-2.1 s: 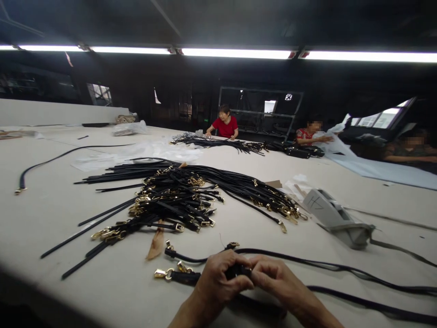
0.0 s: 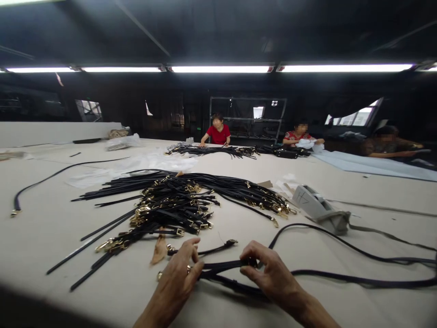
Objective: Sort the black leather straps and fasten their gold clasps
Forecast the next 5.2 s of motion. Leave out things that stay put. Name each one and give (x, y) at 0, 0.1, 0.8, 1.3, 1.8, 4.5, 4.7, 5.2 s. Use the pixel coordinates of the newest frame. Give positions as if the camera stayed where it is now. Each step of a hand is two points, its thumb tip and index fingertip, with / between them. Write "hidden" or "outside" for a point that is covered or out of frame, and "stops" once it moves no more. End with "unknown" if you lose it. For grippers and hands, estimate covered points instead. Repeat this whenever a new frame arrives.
black leather strap with gold clasps and buckle: (280, 232) (279, 233) (308, 250) (305, 248) (304, 247) (329, 269) (310, 264) (300, 268)
black leather strap with gold clasps and buckle: (311, 272) (311, 272) (311, 272) (324, 271) (331, 271) (330, 277) (310, 275) (307, 279)
left hand: (202, 259)/(203, 253) (211, 262)/(213, 251) (242, 291)/(245, 288) (249, 285)/(249, 287) (243, 278)/(242, 284) (233, 271)/(237, 282) (234, 273)/(236, 280) (223, 275)/(227, 249)
right hand: (244, 269)/(244, 264) (242, 272)/(242, 266) (268, 288)/(270, 298) (280, 301)/(270, 298) (271, 287)/(269, 294) (376, 258)/(376, 252) (329, 247)/(326, 237) (235, 252)/(229, 257)

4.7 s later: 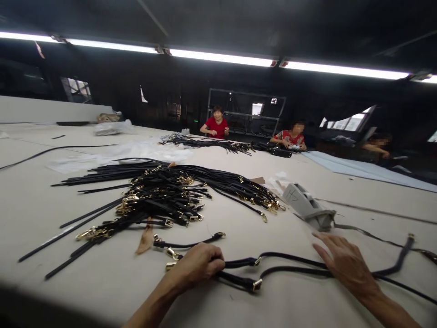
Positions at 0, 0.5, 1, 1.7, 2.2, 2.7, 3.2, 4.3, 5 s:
black leather strap with gold clasps and buckle: (294, 258) (280, 257) (278, 257) (284, 267) (277, 262) (278, 265) (292, 265) stops
short black strap with gold buckle: (189, 245) (189, 245) (189, 245) (189, 245) (189, 245) (189, 245) (191, 245) (205, 242) (203, 243)
left hand: (220, 265)/(222, 273) (209, 268)/(215, 242) (214, 271)/(218, 262) (221, 279)/(228, 274) (219, 276)/(224, 272) (225, 285)/(223, 282) (207, 234)/(212, 235) (207, 225)/(209, 233) (203, 220)/(203, 229)
right hand: (313, 242)/(311, 233) (222, 246)/(217, 251) (223, 254)/(224, 263) (220, 262)/(221, 265) (221, 264)/(230, 279) (225, 274)/(233, 287) (224, 268)/(221, 269) (220, 244)/(218, 240) (219, 244)/(216, 241)

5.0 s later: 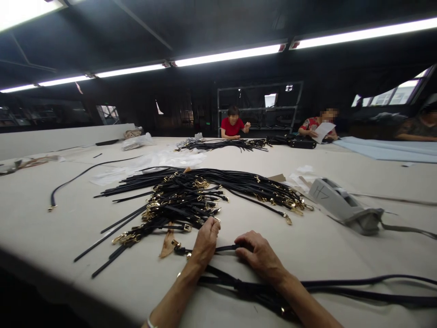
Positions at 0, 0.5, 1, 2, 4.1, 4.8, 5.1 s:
short black strap with gold buckle: (220, 249) (216, 237) (219, 232) (207, 247) (203, 243) (201, 241) (201, 247)
long black strap with gold clasp: (244, 199) (244, 199) (244, 199) (244, 199) (244, 199) (277, 247) (282, 265)
left hand: (220, 223)/(221, 233) (250, 271)/(250, 277) unknown
right hand: (238, 249)/(235, 245) (242, 236)/(239, 232) (246, 227)/(242, 234) (247, 218)/(243, 217) (298, 205)/(293, 212) (245, 187)/(247, 191) (256, 217)/(263, 228)

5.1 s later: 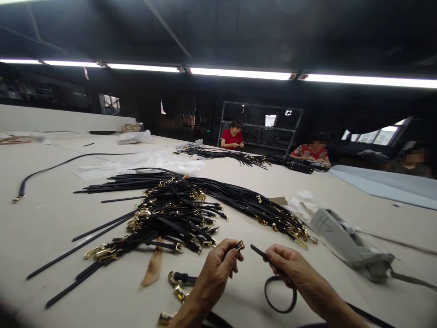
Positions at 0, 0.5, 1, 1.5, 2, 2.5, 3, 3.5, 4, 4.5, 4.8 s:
short black strap with gold buckle: (197, 280) (205, 276) (212, 278) (218, 298) (227, 317) (233, 320) (231, 318) (225, 318) (231, 316) (233, 325) (230, 319)
long black strap with gold clasp: (287, 311) (328, 292) (333, 288) (297, 321) outside outside outside outside (367, 305) (372, 306) (376, 316)
left hand: (239, 248)/(244, 248) (250, 268)/(249, 266) (249, 266)/(252, 267) (255, 291)/(254, 291) (264, 315)/(262, 323) (272, 310)/(270, 326) (271, 305)/(267, 320) (274, 322)/outside outside/(269, 313) (269, 321)/(270, 318) (261, 322)/(260, 316)
right hand: (264, 247)/(269, 262) (243, 256)/(243, 239) (251, 241)/(236, 238) (318, 245)/(290, 236) (298, 304)/(286, 298) (299, 314)/(288, 309) (296, 323)/(285, 315) (293, 314)/(278, 306) (274, 291)/(268, 295) outside/(253, 325) outside

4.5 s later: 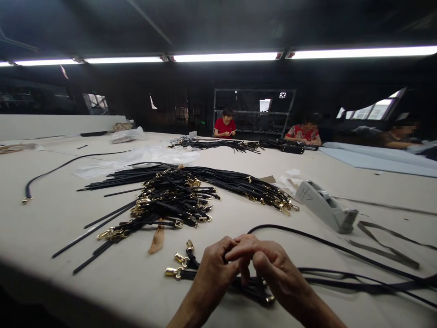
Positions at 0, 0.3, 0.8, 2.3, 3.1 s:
long black strap with gold clasp: (321, 241) (323, 248) (320, 259) (313, 260) (309, 257)
left hand: (246, 261)/(247, 259) (239, 262)/(240, 259) (238, 266)/(237, 258) (238, 279)/(241, 268) (231, 260)/(226, 264)
right hand: (254, 251)/(226, 256) (275, 262)/(267, 284) (253, 243)/(269, 262) (245, 267)/(249, 277) (232, 271)/(231, 268)

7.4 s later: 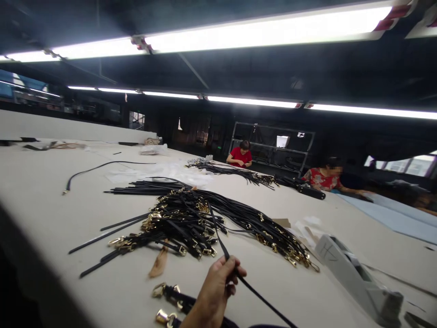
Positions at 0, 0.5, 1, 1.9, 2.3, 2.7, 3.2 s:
long black strap with gold clasp: (259, 296) (264, 292) (296, 308) (302, 293) (316, 286) (313, 285) (310, 281)
short black strap with gold buckle: hidden hidden hidden (190, 246) (195, 273) stops
left hand: (236, 254)/(235, 263) (200, 238)/(201, 243) (242, 277)/(246, 300) (202, 248)/(203, 247) (231, 245)/(228, 256) (231, 253)/(232, 260) (235, 264)/(233, 262)

